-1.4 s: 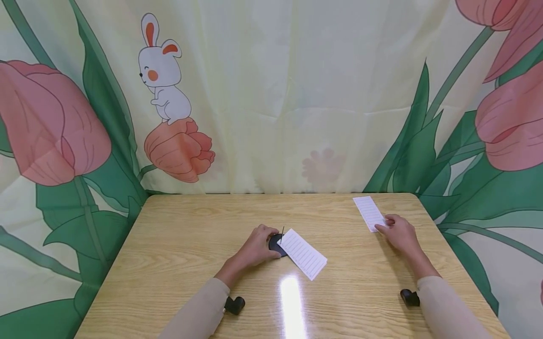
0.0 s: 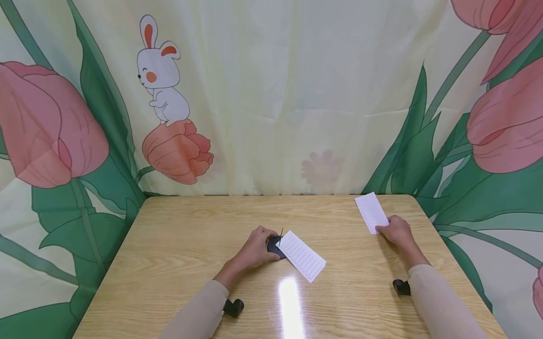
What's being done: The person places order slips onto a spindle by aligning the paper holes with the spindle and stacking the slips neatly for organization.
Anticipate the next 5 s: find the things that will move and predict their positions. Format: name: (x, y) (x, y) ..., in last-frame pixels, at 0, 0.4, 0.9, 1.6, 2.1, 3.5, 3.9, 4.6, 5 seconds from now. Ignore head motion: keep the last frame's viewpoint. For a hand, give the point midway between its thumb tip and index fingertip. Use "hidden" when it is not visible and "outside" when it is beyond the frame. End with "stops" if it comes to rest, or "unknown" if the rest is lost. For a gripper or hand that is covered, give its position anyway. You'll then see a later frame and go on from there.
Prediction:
white lined order slip: (372, 213) (372, 214) (374, 212) (366, 205) (352, 204) (322, 209) (317, 213) (312, 225) (311, 230)
left hand: (282, 248) (282, 247) (280, 241) (276, 222) (280, 208) (300, 199) (295, 204) (290, 217) (289, 222)
right hand: (387, 228) (390, 225) (393, 222) (384, 216) (372, 213) (343, 216) (338, 220) (332, 233) (331, 237)

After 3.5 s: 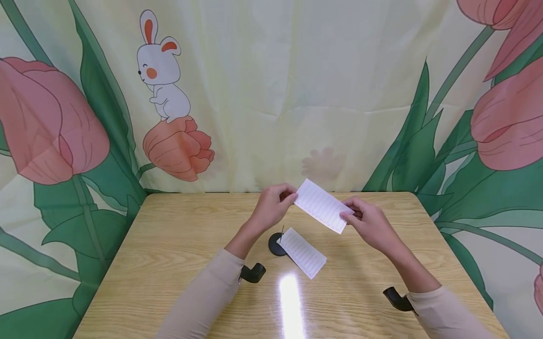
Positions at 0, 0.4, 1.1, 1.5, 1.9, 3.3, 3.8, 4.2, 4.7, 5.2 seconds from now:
white lined order slip: (323, 206) (318, 210) (313, 222) (312, 227) (311, 229) (310, 233) (309, 236) (305, 242) (302, 248) (301, 252)
left hand: (301, 196) (296, 201) (291, 215) (290, 219) (290, 221) (289, 223) (288, 226) (286, 229) (283, 234) (282, 237)
right hand: (344, 213) (339, 218) (333, 230) (332, 235) (332, 236) (330, 239) (327, 242) (324, 247) (319, 253) (318, 255)

